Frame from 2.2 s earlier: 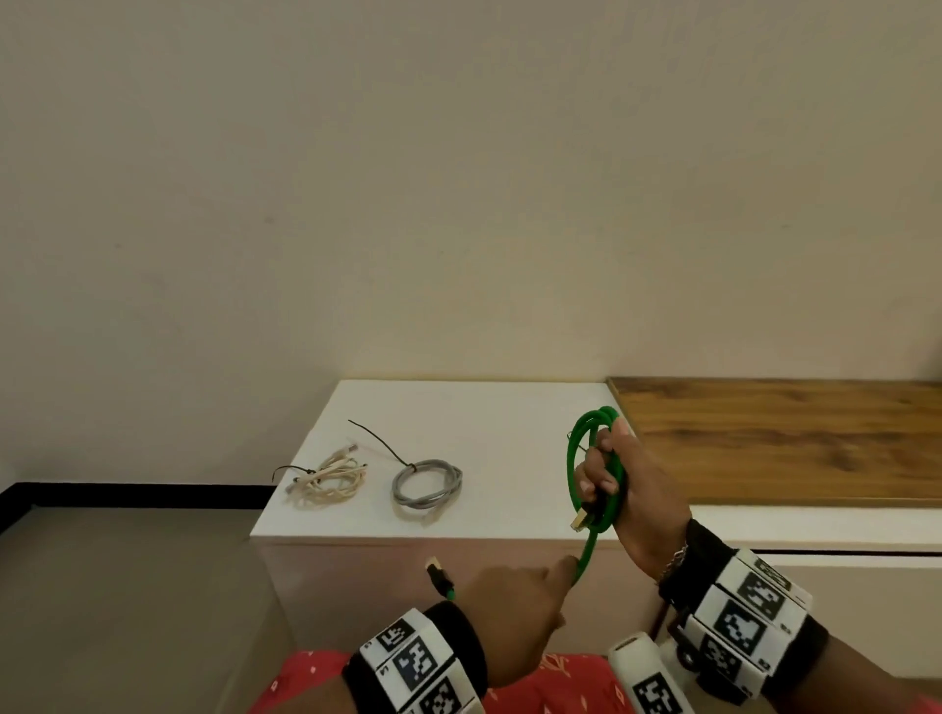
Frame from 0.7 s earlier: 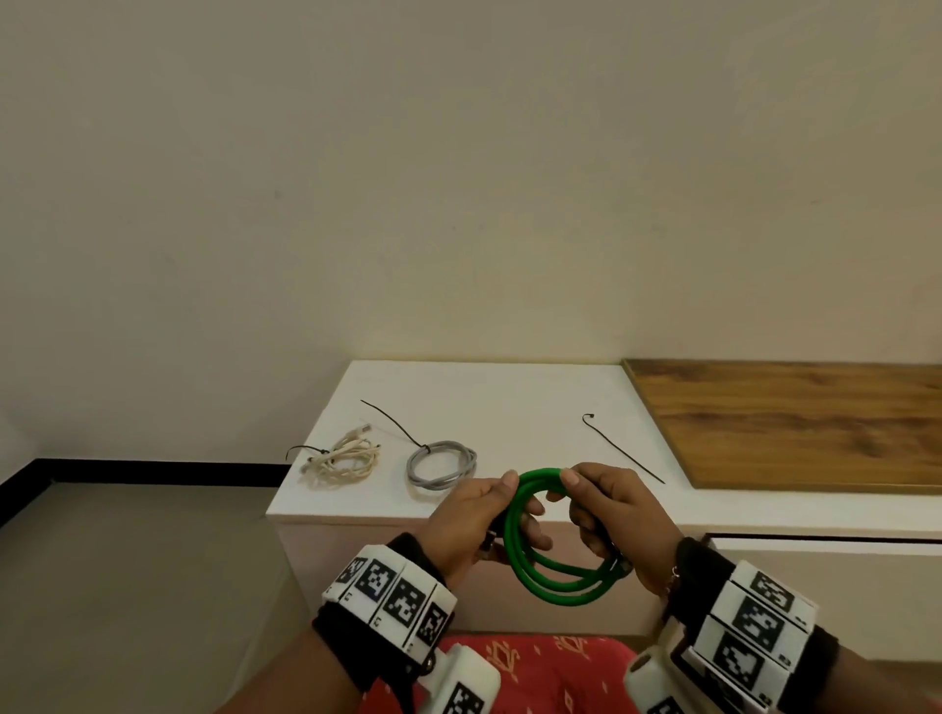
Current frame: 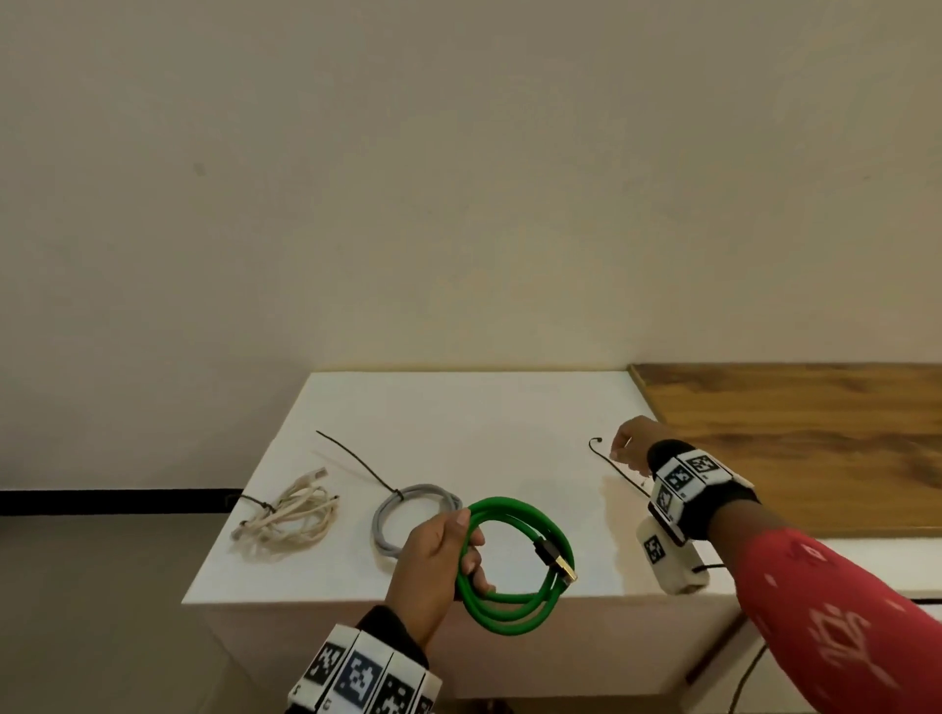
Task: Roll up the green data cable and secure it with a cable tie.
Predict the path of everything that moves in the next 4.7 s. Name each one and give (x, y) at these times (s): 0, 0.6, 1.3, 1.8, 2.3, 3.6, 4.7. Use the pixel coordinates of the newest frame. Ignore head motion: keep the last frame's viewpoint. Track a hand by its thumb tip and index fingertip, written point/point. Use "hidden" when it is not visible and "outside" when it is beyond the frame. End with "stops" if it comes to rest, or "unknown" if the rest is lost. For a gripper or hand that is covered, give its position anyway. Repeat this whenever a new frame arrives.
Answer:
green data cable: (514, 565) (499, 557) (509, 634) (500, 658) (509, 657) outside outside
black cable tie: (620, 470) (577, 453) (624, 567) (608, 633) (529, 698) outside outside
left hand: (462, 505)/(482, 544) (450, 506)/(472, 538) (465, 544)/(476, 569) (461, 554)/(466, 590) (461, 553)/(468, 596) (559, 597)/(575, 629) (600, 646)/(622, 703)
right hand: (611, 453)/(617, 459) (589, 451)/(587, 458) (556, 651)/(536, 638) (536, 643)/(542, 662) outside (597, 675)/(610, 681) (599, 634)/(611, 651)

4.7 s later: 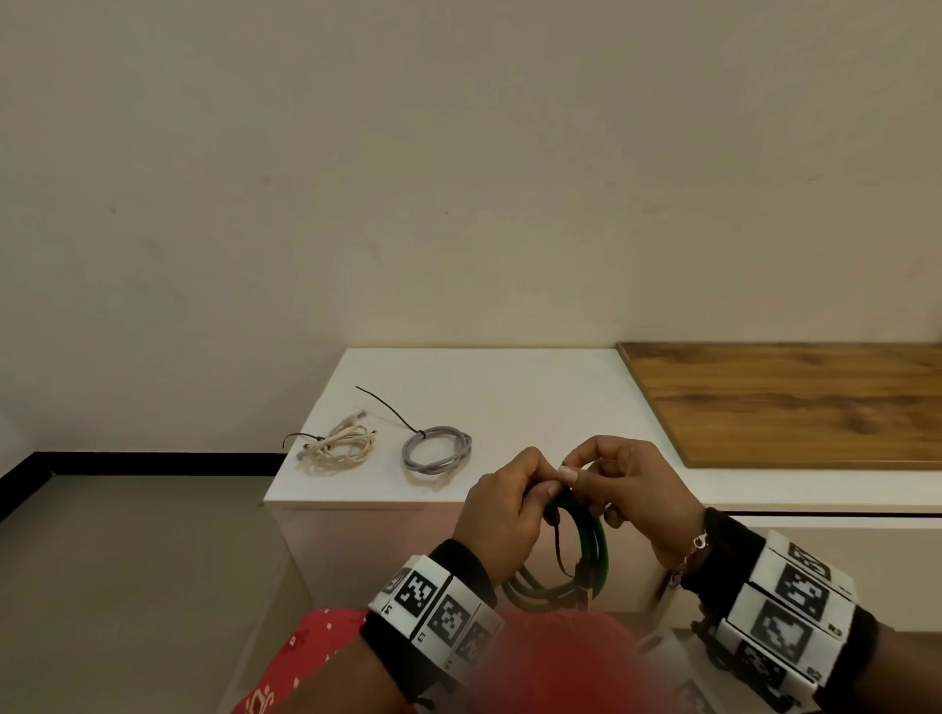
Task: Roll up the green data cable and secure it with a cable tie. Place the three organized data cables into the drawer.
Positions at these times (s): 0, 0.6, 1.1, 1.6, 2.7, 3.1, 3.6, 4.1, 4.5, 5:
green data cable: (559, 549) (567, 580) (591, 584) (569, 604) (527, 443) stops
black cable tie: (558, 542) (558, 443) (613, 416) (539, 475) (511, 396) stops
white drawer: (478, 567) (478, 567) (478, 567) (478, 567) (478, 567) (478, 567) (478, 567) (478, 567) (491, 566) (496, 658)
left hand: (556, 477)/(564, 496) (553, 491)/(556, 509) (590, 516)/(589, 515) (547, 510)/(553, 523) (510, 434)/(506, 412) (375, 478)/(386, 476) (317, 545)/(283, 525) (308, 531)/(276, 514) (294, 525)/(273, 520) (326, 574)/(306, 581)
right hand: (555, 468)/(561, 476) (582, 436)/(569, 440) (579, 452)/(594, 468) (557, 518)/(559, 523) (543, 444)/(550, 442) (528, 518)/(532, 520) (537, 569)/(529, 549) (538, 558)/(531, 534) (533, 563)/(524, 543) (551, 599)/(548, 605)

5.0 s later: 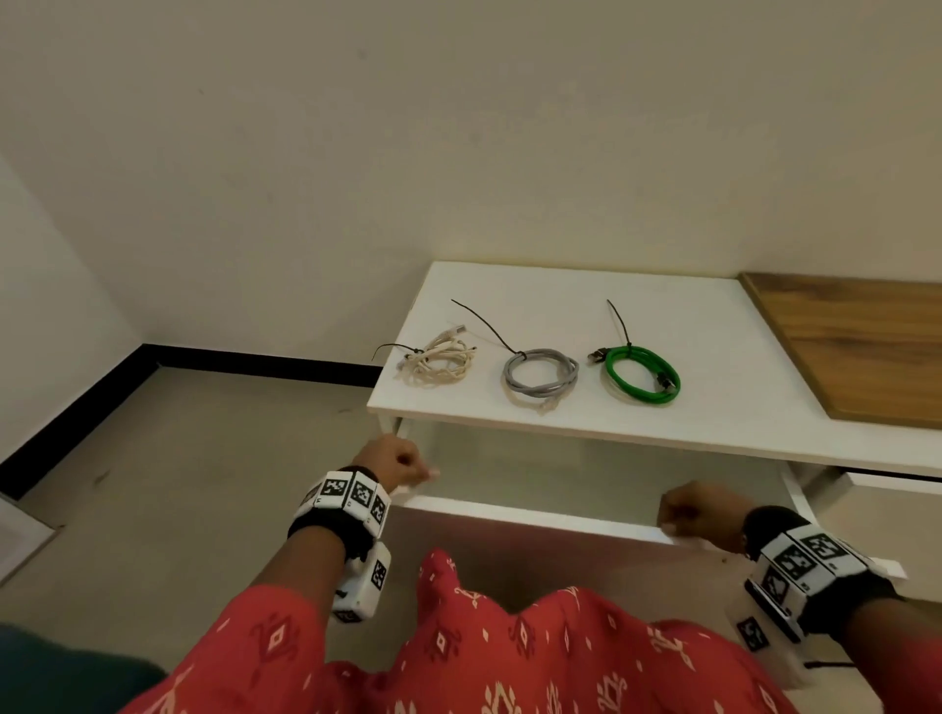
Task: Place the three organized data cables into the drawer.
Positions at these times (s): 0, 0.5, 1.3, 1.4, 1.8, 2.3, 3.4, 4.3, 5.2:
green data cable: (642, 374) (642, 374) (642, 374) (642, 374) (642, 374) (642, 374) (642, 374) (644, 388) (634, 526)
black cable tie: (621, 322) (621, 322) (621, 322) (621, 322) (621, 322) (621, 322) (621, 322) (618, 330) (573, 475)
coiled grey data cable: (540, 374) (540, 374) (540, 374) (540, 374) (540, 374) (540, 374) (540, 374) (547, 390) (550, 522)
coiled white data cable: (439, 358) (439, 358) (439, 358) (439, 358) (457, 360) (475, 483) (482, 521) stops
white drawer: (603, 574) (587, 578) (531, 503) stops
left hand: (433, 475)/(417, 478) (437, 581)/(421, 566) (420, 400)/(409, 344) (425, 412)/(413, 348) (436, 414)/(433, 362) (403, 523)/(422, 481) (499, 400)/(490, 404) (518, 380)/(516, 375) (533, 501)/(535, 493)
right hand: (664, 528)/(665, 534) (684, 609)/(679, 604) (482, 337)/(494, 346) (458, 330)/(481, 347) (472, 358)/(479, 356) (494, 472)/(494, 465) (529, 488)/(532, 484) (657, 384)/(663, 381) (634, 519)/(633, 503)

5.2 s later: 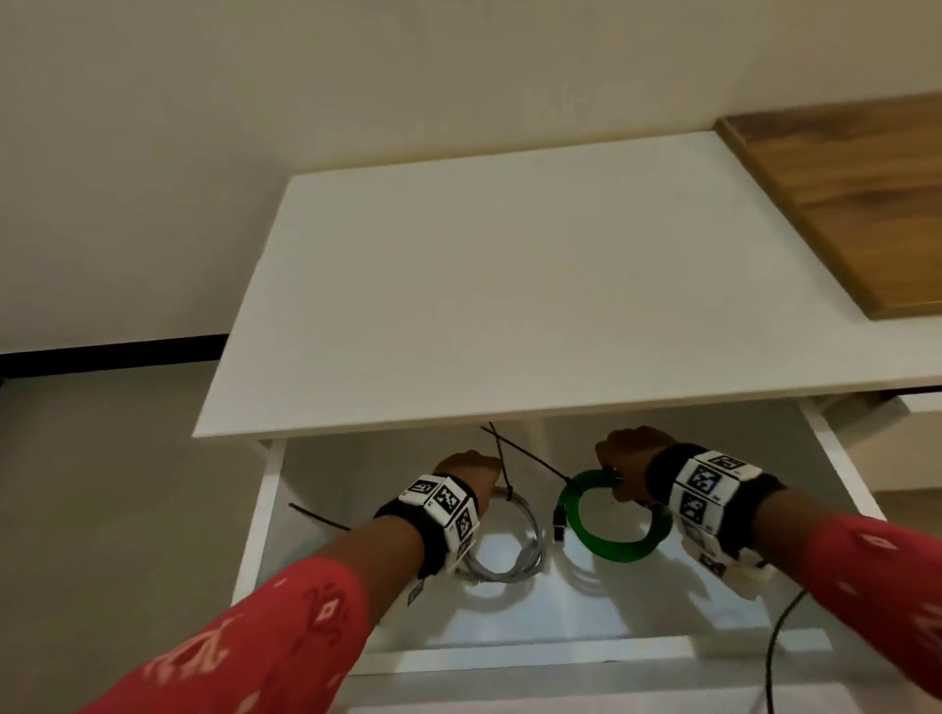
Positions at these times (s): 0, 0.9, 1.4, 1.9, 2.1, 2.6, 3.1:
green data cable: (614, 515) (639, 695) (639, 695) (639, 695) (639, 695) hidden hidden
black cable tie: (527, 452) (524, 562) (524, 562) (524, 562) (524, 562) hidden hidden
coiled grey data cable: (500, 536) (499, 681) (499, 681) (499, 681) (499, 681) hidden hidden
white drawer: (574, 633) (574, 633) (599, 653) (586, 641) (570, 617) (543, 479) (517, 448)
left hand: (480, 493)/(482, 478) (435, 531)/(423, 492) (382, 688)/(384, 632) (395, 642)/(366, 486) (395, 585)/(371, 445) (393, 434)/(384, 359) (413, 459)/(384, 400)
right hand: (611, 489)/(607, 464) (647, 514)/(638, 478) (644, 689)/(630, 610) (619, 654)/(611, 517) (608, 584)/(614, 458) (586, 468)/(601, 360) (597, 413)/(610, 369)

